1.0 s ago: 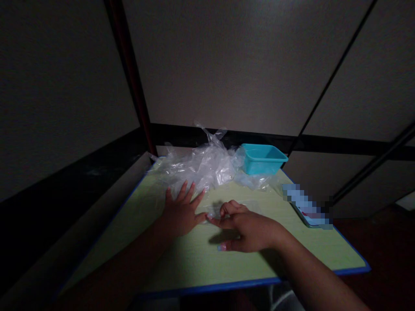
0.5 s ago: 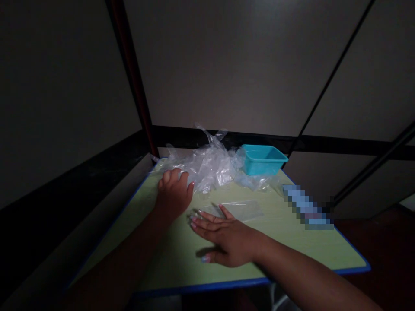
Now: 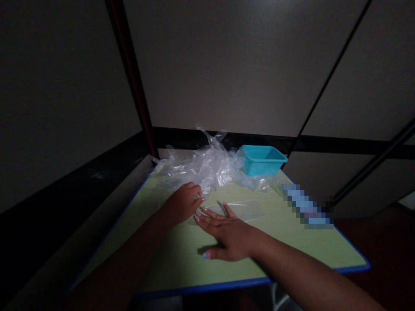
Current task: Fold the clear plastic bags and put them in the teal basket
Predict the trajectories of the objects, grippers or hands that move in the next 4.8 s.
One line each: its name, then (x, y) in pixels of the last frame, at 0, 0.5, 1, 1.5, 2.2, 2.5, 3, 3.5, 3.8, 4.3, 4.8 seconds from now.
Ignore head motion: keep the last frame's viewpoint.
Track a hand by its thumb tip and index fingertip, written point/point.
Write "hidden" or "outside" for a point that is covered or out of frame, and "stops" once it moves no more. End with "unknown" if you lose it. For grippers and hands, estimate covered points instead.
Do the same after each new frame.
flat folded clear plastic bag: (219, 213) (221, 213) (225, 214) (226, 213) (226, 214) (225, 214) (226, 213) (229, 216) (231, 215) (232, 215) (236, 214)
left hand: (203, 198)/(201, 199) (221, 220)/(228, 197) (219, 218)/(231, 208) (219, 215)/(231, 206) (208, 223)/(216, 197) (204, 223)/(211, 197) (212, 224)/(218, 201) (219, 226)/(233, 209) (218, 220)/(235, 217) (221, 226)/(234, 217) (221, 226)/(235, 218)
right hand: (206, 262)/(195, 220) (244, 199)/(248, 195) (247, 209)/(253, 204) (249, 204)/(252, 204) (248, 204)/(254, 208) (250, 202)/(256, 206) (253, 201)/(257, 207) (260, 197)/(253, 197) (258, 196)/(254, 195) (256, 194)/(254, 190) (254, 185)/(255, 182)

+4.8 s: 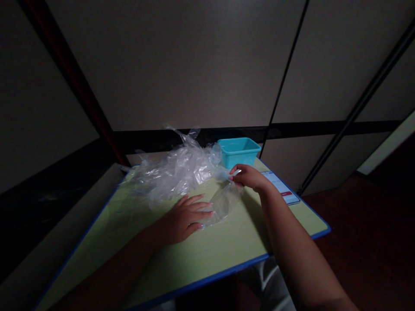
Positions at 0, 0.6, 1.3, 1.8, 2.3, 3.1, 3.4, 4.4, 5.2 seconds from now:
flat folded clear plastic bag: (215, 210) (216, 208) (209, 212) (202, 213) (199, 212) (197, 214) (197, 214) (194, 224) (190, 223)
left hand: (201, 225)/(214, 215) (201, 226)/(215, 216) (203, 227)/(216, 216) (202, 227)/(214, 216) (200, 226)/(212, 214) (201, 225)/(212, 206) (199, 223)/(212, 206) (182, 219)/(185, 213) (174, 219)/(178, 214)
right hand: (230, 178)/(231, 175) (223, 176)/(227, 172) (206, 184)/(210, 180) (198, 190)/(195, 188) (210, 208)/(210, 185) (219, 225)/(207, 199) unknown

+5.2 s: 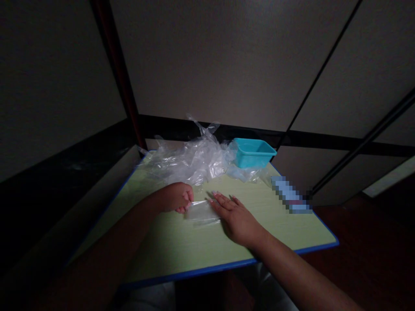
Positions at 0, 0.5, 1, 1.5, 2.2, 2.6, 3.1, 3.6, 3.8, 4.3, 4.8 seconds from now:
left hand: (189, 206)/(193, 202) (189, 210)/(192, 205) (189, 208)/(189, 209) (194, 209)/(184, 213) (196, 212)/(186, 216) (199, 213)/(189, 216) (199, 215)/(188, 214) (199, 211)/(191, 215) (199, 212)/(191, 215) (195, 212)/(193, 214) (193, 215)/(190, 215)
right hand: (228, 222)/(210, 201) (223, 224)/(202, 214) (224, 222)/(203, 209) (226, 220)/(205, 205) (224, 219)/(206, 209) (222, 218)/(205, 210) (223, 220)/(205, 216) (221, 220)/(210, 213) (218, 221)/(212, 217) (214, 232)/(212, 232) (212, 232)/(208, 229)

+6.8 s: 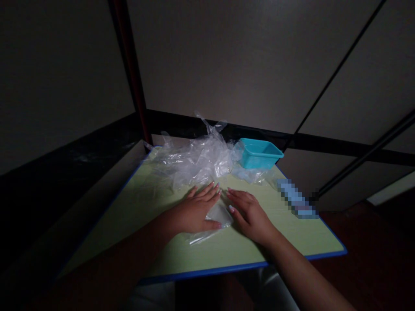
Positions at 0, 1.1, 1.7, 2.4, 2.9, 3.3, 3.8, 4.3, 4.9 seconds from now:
flat folded clear plastic bag: (211, 220) (216, 221) (212, 215) (216, 204) (214, 201) (212, 198) (210, 195) (216, 198) (217, 199)
left hand: (221, 227)/(222, 194) (224, 235)/(225, 196) (219, 233)/(215, 189) (221, 198)/(226, 182) (228, 209)/(224, 188) (223, 204)/(217, 188) (215, 204)/(206, 186) (213, 186)/(212, 174) (220, 206)/(217, 189)
right hand: (233, 210)/(226, 194) (236, 216)/(227, 193) (222, 229)/(218, 203) (208, 215)/(215, 187) (211, 215)/(210, 187) (208, 214)/(213, 187) (209, 213)/(216, 185) (214, 215)/(219, 186) (217, 214)/(218, 185)

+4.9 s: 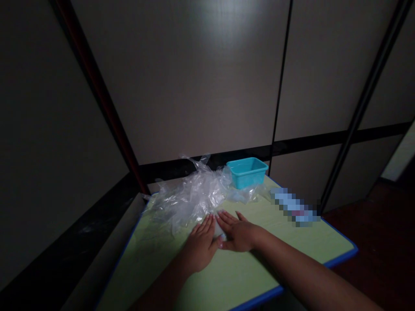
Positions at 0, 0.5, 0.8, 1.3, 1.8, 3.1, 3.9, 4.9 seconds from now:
flat folded clear plastic bag: (217, 231) (213, 229) (210, 230) (208, 227) (214, 227) (214, 229) stops
left hand: (221, 238)/(216, 220) (214, 234)/(202, 218) (209, 233)/(197, 218) (204, 229)/(207, 212) (210, 239)/(210, 220) stops

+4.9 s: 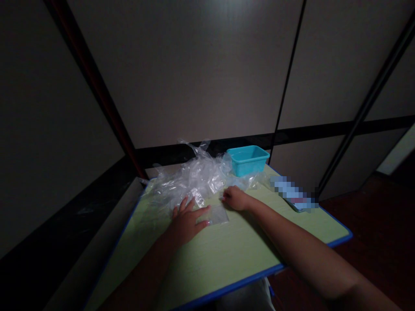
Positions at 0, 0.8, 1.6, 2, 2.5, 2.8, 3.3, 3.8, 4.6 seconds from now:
flat folded clear plastic bag: (213, 215) (214, 215) (214, 215) (214, 215) (214, 215) (214, 215) (215, 215) (216, 213) (211, 206)
left hand: (207, 223)/(208, 208) (207, 223)/(208, 208) (207, 223)/(208, 207) (207, 223)/(208, 207) (207, 223)/(208, 207) (207, 223)/(208, 207) (207, 223)/(209, 208) (208, 221)/(208, 205) (214, 214)/(216, 198)
right hand: (223, 199)/(226, 202) (221, 201)/(224, 203) (222, 201)/(224, 202) (220, 202)/(225, 202) (221, 203)/(224, 202) (221, 202)/(224, 202) (222, 200)/(222, 200) (220, 209)/(218, 206) (214, 197)/(216, 199)

